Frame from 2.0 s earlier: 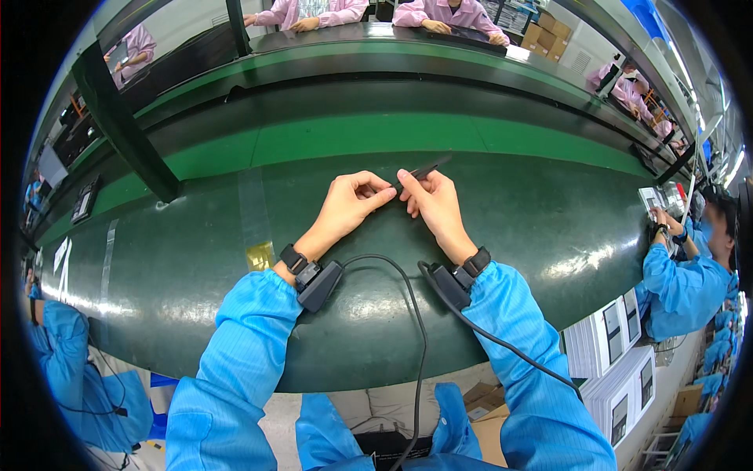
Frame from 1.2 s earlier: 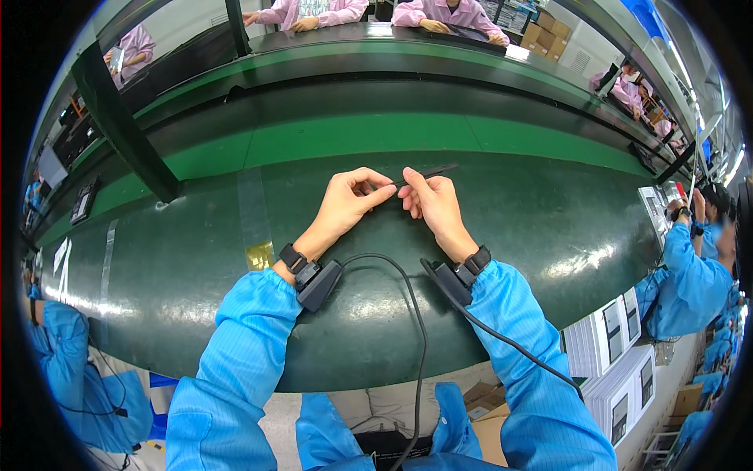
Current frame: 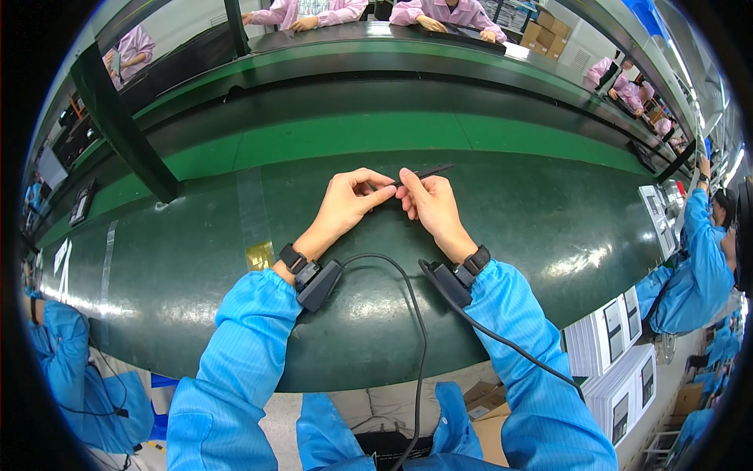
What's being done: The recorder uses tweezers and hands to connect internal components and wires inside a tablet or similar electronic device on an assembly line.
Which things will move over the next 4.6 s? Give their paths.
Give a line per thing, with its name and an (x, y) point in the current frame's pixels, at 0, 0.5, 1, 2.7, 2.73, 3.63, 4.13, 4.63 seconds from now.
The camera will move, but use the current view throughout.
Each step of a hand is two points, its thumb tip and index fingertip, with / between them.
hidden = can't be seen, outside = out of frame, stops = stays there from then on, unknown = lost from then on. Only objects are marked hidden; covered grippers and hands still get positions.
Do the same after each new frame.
left hand: (392, 189)/(390, 185) (392, 190)/(390, 187) (391, 189)/(389, 185) (393, 191)/(391, 183) (393, 191)/(391, 183) (392, 191)/(390, 184) (393, 191)/(392, 181) (394, 186)/(392, 164)

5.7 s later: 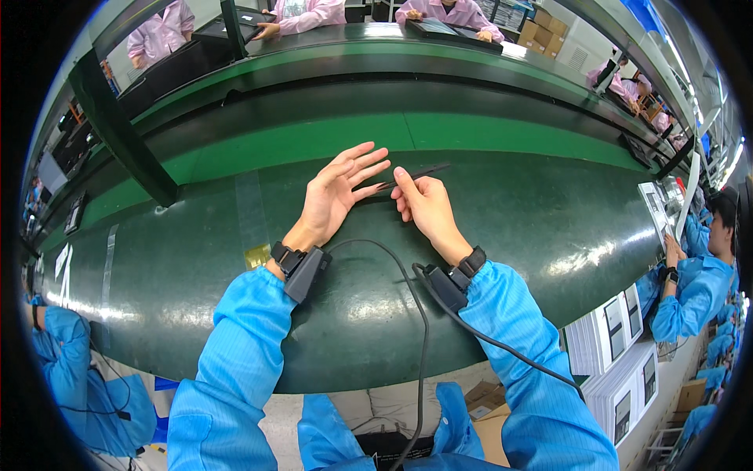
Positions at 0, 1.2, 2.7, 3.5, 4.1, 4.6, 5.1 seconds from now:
left hand: (351, 158)/(373, 143) (359, 164)/(382, 151) (388, 183)/(393, 172) (378, 175)/(389, 162) (378, 178)/(383, 152) (366, 168)/(377, 152) (349, 160)/(371, 146)

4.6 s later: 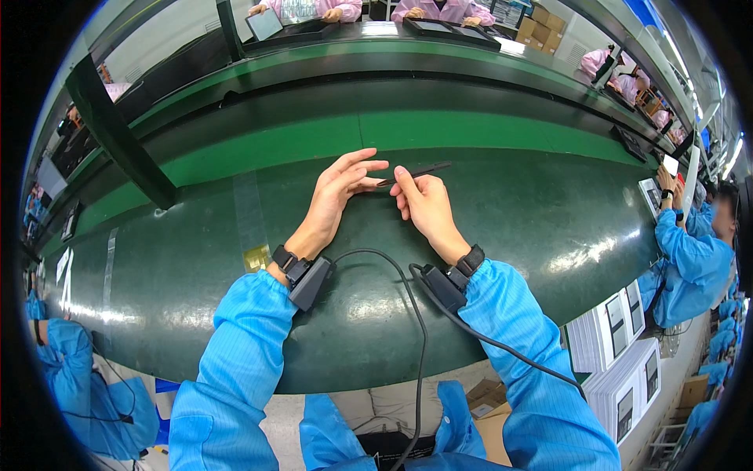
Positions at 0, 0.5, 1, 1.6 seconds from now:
left hand: (363, 167)/(374, 151) (346, 159)/(368, 145) (344, 159)/(367, 143) (355, 167)/(373, 149)

